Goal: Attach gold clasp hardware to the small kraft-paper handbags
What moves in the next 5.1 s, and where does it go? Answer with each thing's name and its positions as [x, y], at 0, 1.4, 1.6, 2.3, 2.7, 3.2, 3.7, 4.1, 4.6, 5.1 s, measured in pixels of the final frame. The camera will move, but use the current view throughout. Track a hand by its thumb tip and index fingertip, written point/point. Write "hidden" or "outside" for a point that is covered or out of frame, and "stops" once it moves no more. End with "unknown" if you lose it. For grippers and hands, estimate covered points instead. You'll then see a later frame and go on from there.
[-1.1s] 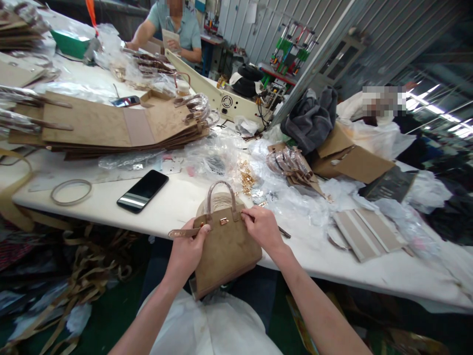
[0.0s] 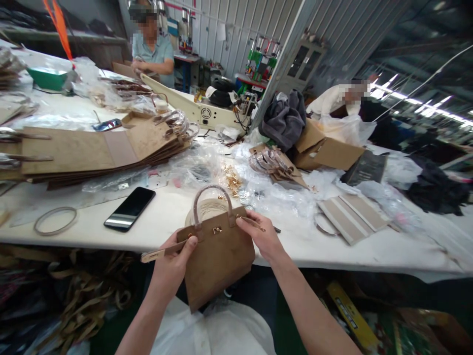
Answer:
small brown handbag with gold clasp: [218, 258] [213, 264] [213, 266] [210, 262] [229, 252] [311, 334] outside [232, 316] [211, 268] [215, 254]
left hand: [197, 236]/[196, 229] [193, 240]/[193, 234] [189, 241]/[191, 236] [186, 242]/[190, 232] [202, 271]/[209, 231] unknown
right hand: [238, 220]/[236, 213] [231, 222]/[229, 217] [229, 226]/[226, 218] [232, 231]/[239, 211] [189, 275]/[218, 233] [336, 325]/[345, 286] outside [298, 267]/[287, 242] [235, 228]/[234, 224] [231, 215]/[232, 217]

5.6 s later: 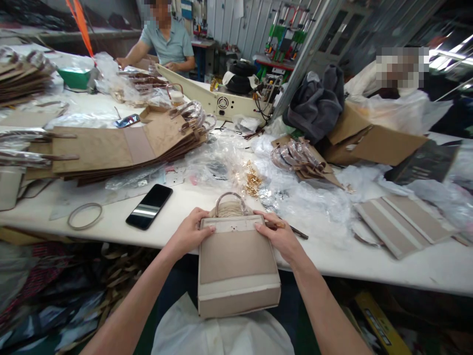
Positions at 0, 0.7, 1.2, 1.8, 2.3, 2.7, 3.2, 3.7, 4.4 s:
right hand: [256, 222]/[254, 211] [257, 224]/[254, 216] [257, 225]/[255, 212] [260, 226]/[257, 216] [261, 227]/[258, 217] [263, 226]/[260, 215] [267, 228]/[268, 219] [285, 197]/[278, 197] [270, 200]/[274, 198]

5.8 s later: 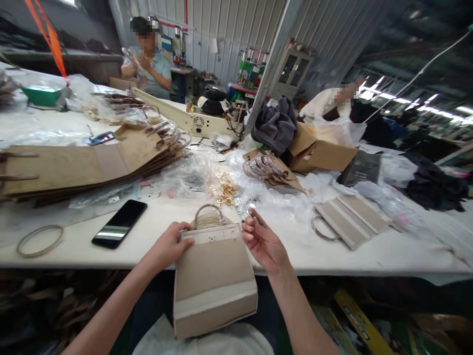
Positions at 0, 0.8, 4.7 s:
small brown handbag with gold clasp: [214, 278] [203, 289] [220, 271]
small silver backing plate: [248, 216] [203, 231] hidden
left hand: [192, 239]/[193, 233] [199, 234]/[206, 233] [231, 230]/[224, 233]
right hand: [255, 222]/[253, 210] [214, 242]/[207, 230] [230, 247]/[224, 245]

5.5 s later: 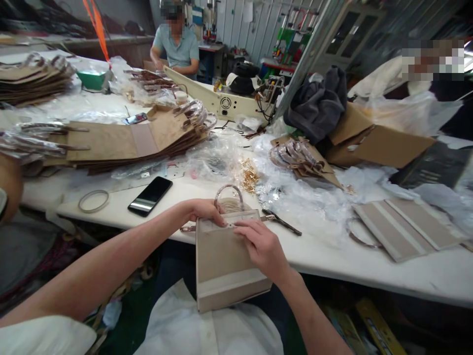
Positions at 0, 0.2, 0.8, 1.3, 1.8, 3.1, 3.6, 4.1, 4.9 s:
dark metal pliers: [282, 223] [282, 223] [282, 223] [282, 223] [282, 223] [282, 223] [276, 217] [269, 219] [252, 224]
right hand: [246, 234]/[233, 234] [239, 234]/[228, 235] [241, 229]/[232, 231] [238, 224]/[225, 223] [236, 223]/[228, 226] [243, 231]/[230, 225] [273, 219]/[269, 209] unknown

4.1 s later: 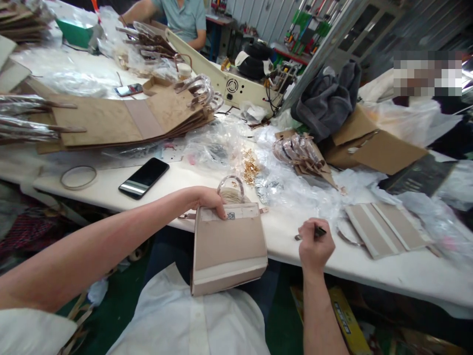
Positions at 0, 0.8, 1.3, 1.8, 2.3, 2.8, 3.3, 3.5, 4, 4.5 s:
dark metal pliers: [266, 211] [249, 213] stops

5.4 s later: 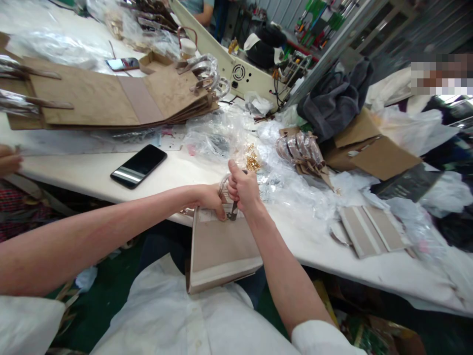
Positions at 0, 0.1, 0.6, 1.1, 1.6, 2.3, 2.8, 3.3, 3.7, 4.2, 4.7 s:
dark metal pliers: [236, 200] [239, 199] [252, 214] [247, 206] [252, 217] [238, 203] [244, 213] [244, 208] [235, 201] [242, 215] [272, 217]
right hand: [229, 156]/[241, 180] [239, 158]/[248, 183] [269, 189]/[261, 216] [267, 163]/[265, 195] [278, 196]/[265, 222] [238, 160]/[243, 189] [262, 184]/[257, 215] [258, 168]/[256, 201] [240, 163]/[244, 194] [260, 199]/[250, 225] [301, 187]/[286, 216]

